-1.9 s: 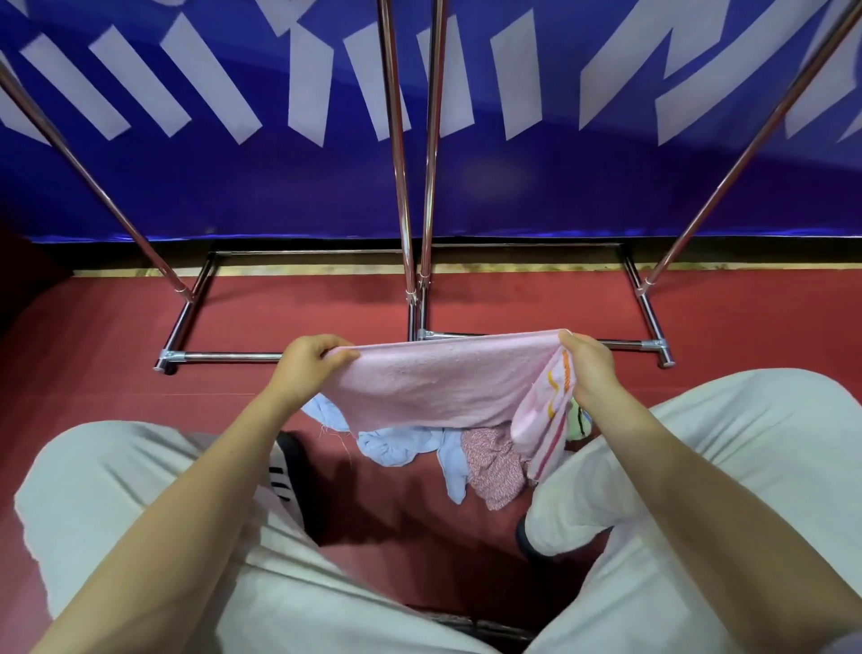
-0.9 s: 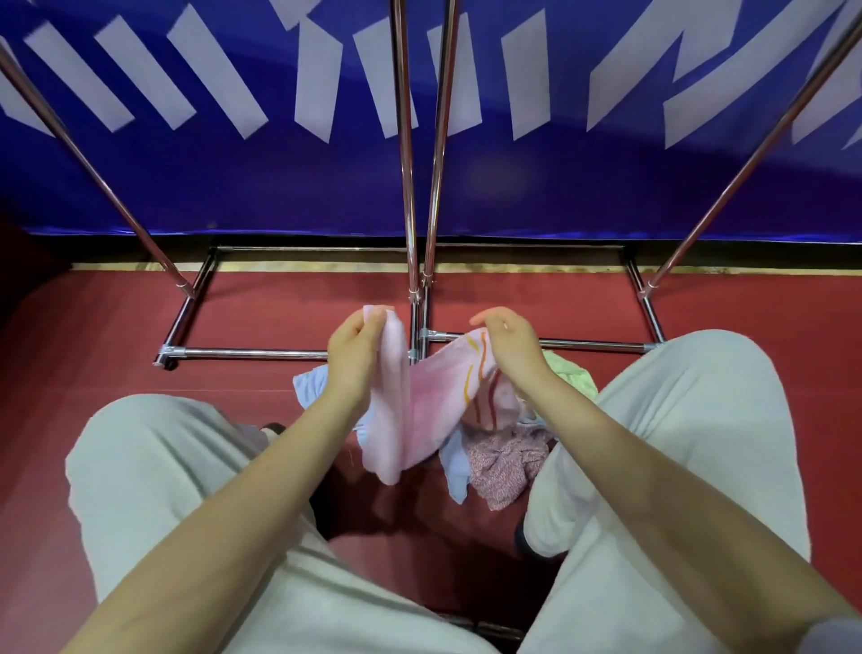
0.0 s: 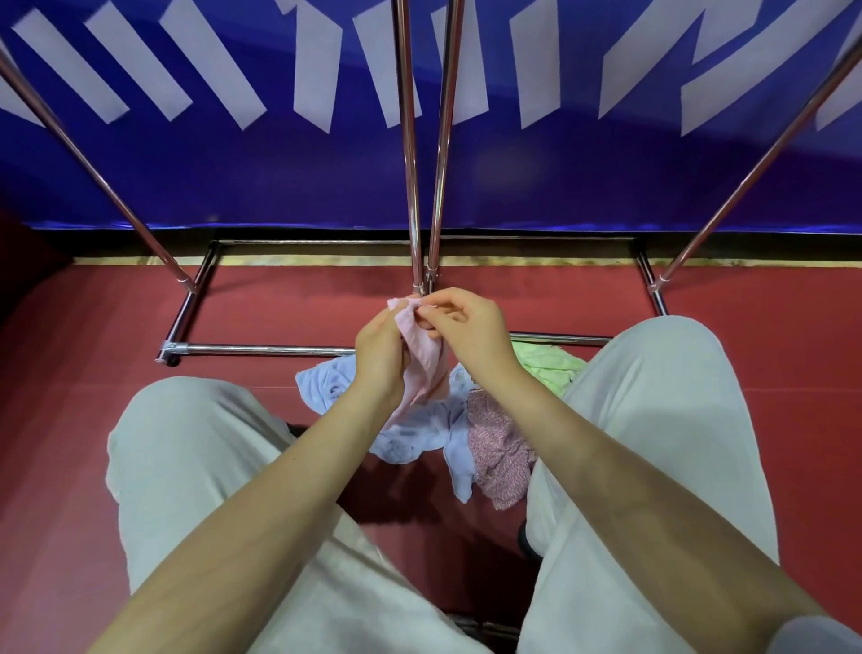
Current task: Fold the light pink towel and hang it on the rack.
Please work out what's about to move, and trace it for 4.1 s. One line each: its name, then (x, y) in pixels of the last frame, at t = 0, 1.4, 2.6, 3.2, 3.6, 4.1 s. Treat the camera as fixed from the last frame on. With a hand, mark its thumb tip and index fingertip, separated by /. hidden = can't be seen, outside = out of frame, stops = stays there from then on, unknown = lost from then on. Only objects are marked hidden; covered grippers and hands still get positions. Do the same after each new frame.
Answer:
light pink striped towel: (419, 357) (443, 380) (434, 392) (415, 407) (385, 373) (402, 400)
left hand: (419, 312)/(430, 314) (436, 321)/(449, 324) (416, 318)/(436, 328) (359, 286)/(380, 299) (303, 285)/(308, 312) (286, 294)/(296, 321)
right hand: (423, 311)/(420, 309) (443, 309)/(454, 317) (432, 354)/(440, 335) (451, 417)/(483, 413) (485, 405)/(492, 403) (503, 371)/(501, 373)

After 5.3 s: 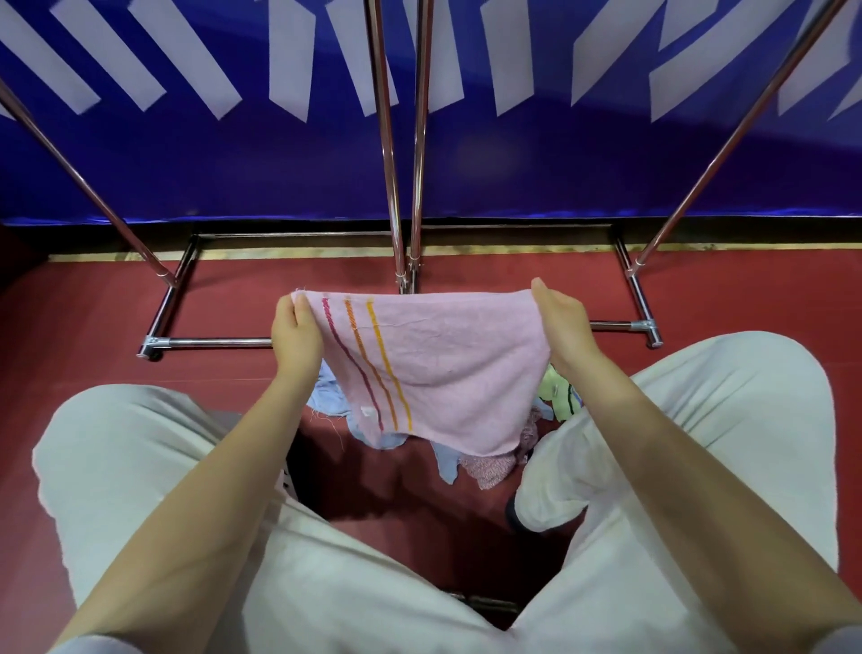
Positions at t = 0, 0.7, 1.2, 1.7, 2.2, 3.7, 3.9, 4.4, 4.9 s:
light pink striped towel: (428, 367) (411, 354) (420, 368) (408, 357) (418, 349) (389, 335) (396, 332) (401, 329) (411, 370)
left hand: (296, 296)/(312, 307) (292, 293)/(300, 313) (368, 304)/(386, 308) (375, 287)/(394, 286) (378, 289)/(406, 295) (334, 272)/(356, 278) (327, 274)/(347, 284) (337, 272)/(357, 278) (373, 299)/(389, 295)
right hand: (534, 278)/(531, 309) (522, 285)/(541, 301) (449, 288)/(454, 305) (401, 284)/(382, 296) (392, 284)/(395, 256) (432, 294)/(428, 286) (439, 279)/(439, 287) (451, 268)/(461, 289) (432, 291)/(439, 295)

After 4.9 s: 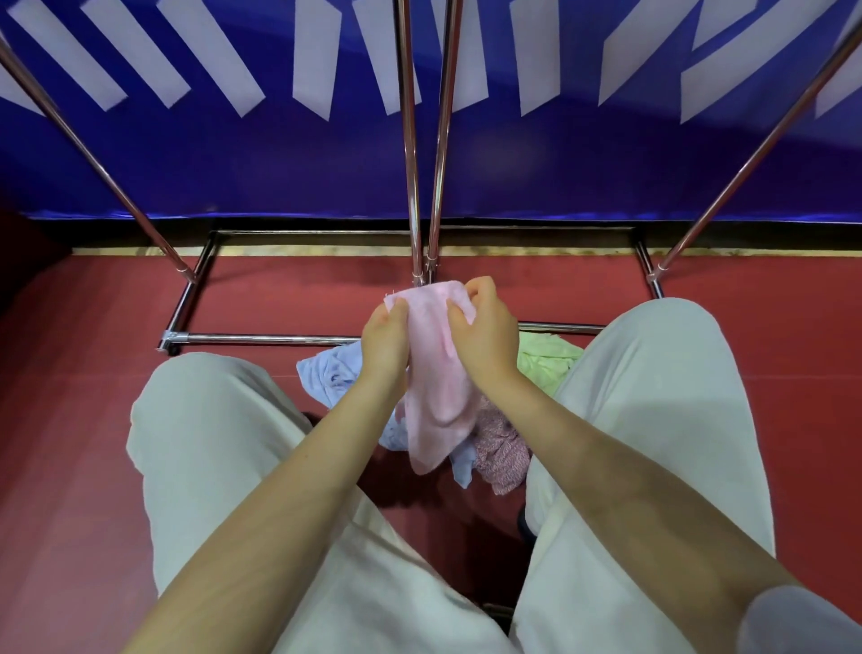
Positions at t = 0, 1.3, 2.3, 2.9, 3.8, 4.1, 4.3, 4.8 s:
light pink striped towel: (434, 375) (449, 368) (403, 346) (379, 334) (452, 110) outside outside outside
left hand: (397, 302)/(413, 298) (401, 278)/(436, 289) (353, 262)/(372, 252) (311, 265)/(332, 256) (306, 58)/(291, 26) outside outside outside
right hand: (457, 295)/(465, 300) (442, 290)/(458, 309) (397, 352)/(406, 342) (395, 354)/(405, 343) (470, 42)/(475, 58) outside outside outside

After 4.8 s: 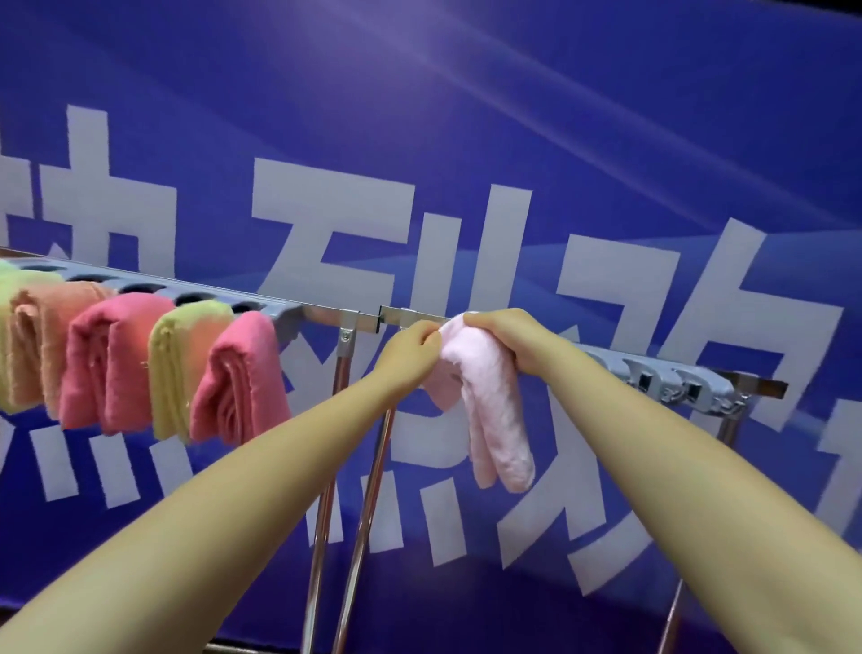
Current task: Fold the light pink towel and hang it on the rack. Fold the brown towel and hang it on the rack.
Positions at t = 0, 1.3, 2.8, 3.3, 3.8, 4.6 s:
light pink striped towel: (482, 384) (471, 400) hidden hidden hidden hidden
left hand: (435, 333)/(446, 329) (431, 365)/(441, 378) outside outside outside outside
right hand: (460, 318)/(462, 328) (472, 341)/(460, 340) outside outside outside outside

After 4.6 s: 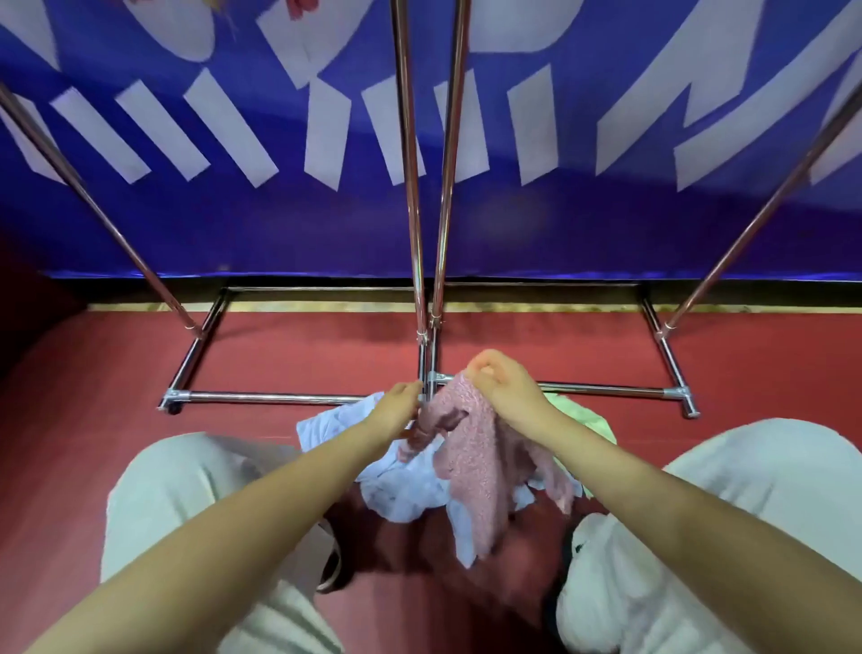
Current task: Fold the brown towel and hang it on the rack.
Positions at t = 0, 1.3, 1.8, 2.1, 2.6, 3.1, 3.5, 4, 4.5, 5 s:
reddish-brown speckled towel: (478, 452) (419, 444) (408, 457) (418, 471) (452, 478) (445, 474) (446, 475) (442, 457) (436, 448) (446, 470)
left hand: (420, 384)/(430, 396) (385, 348)/(383, 370) (402, 388)/(404, 361) (387, 374)/(401, 352) (398, 376)/(416, 371) (429, 374)/(452, 388) (416, 360)/(433, 358) (326, 347)/(322, 350) (292, 349)/(296, 352) (410, 363)/(410, 347)
right hand: (470, 374)/(467, 374) (443, 385)/(449, 383) (453, 385)/(434, 393) (428, 390)/(434, 421) (454, 373)/(445, 371) (452, 388)/(440, 377) (453, 395)/(454, 385) (470, 438)/(476, 444) (489, 444)/(515, 458) (474, 391)/(470, 402)

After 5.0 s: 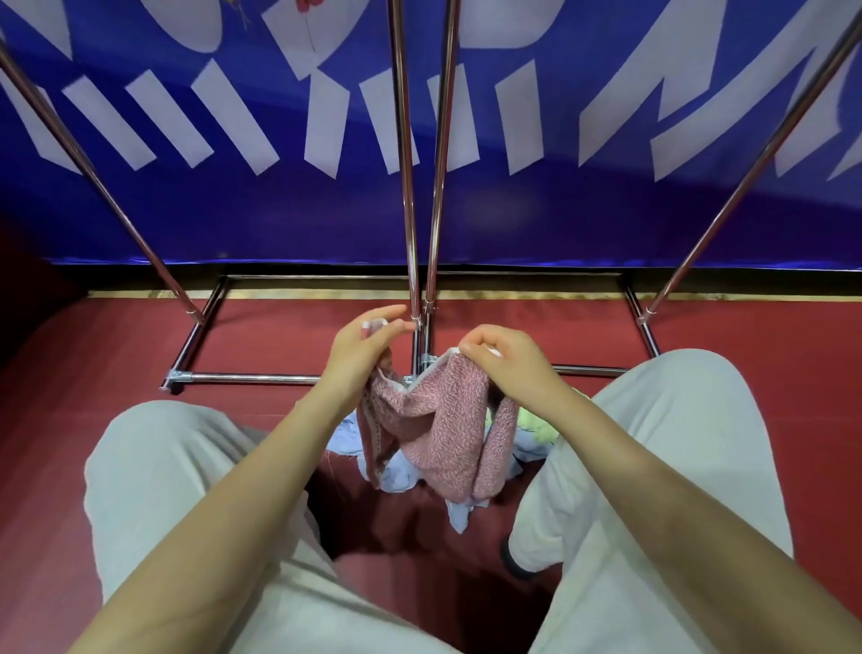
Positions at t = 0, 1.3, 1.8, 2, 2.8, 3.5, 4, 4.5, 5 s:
reddish-brown speckled towel: (438, 425) (430, 413) (422, 424) (423, 409) (420, 381) (434, 377) (429, 392) (455, 399) (456, 380)
left hand: (405, 321)/(405, 308) (332, 330)/(337, 334) (298, 329)/(315, 348) (317, 327)/(315, 356) (400, 301)/(412, 297) (394, 310)/(423, 312) (396, 314)/(416, 307) (439, 316)/(447, 308) (444, 314)/(456, 313)
right hand: (463, 345)/(458, 354) (505, 383)/(507, 396) (517, 346)/(501, 333) (493, 338)/(478, 338) (412, 321)/(415, 297) (423, 317)/(424, 314) (442, 318)/(444, 319) (447, 318)/(449, 315) (451, 307)/(453, 308)

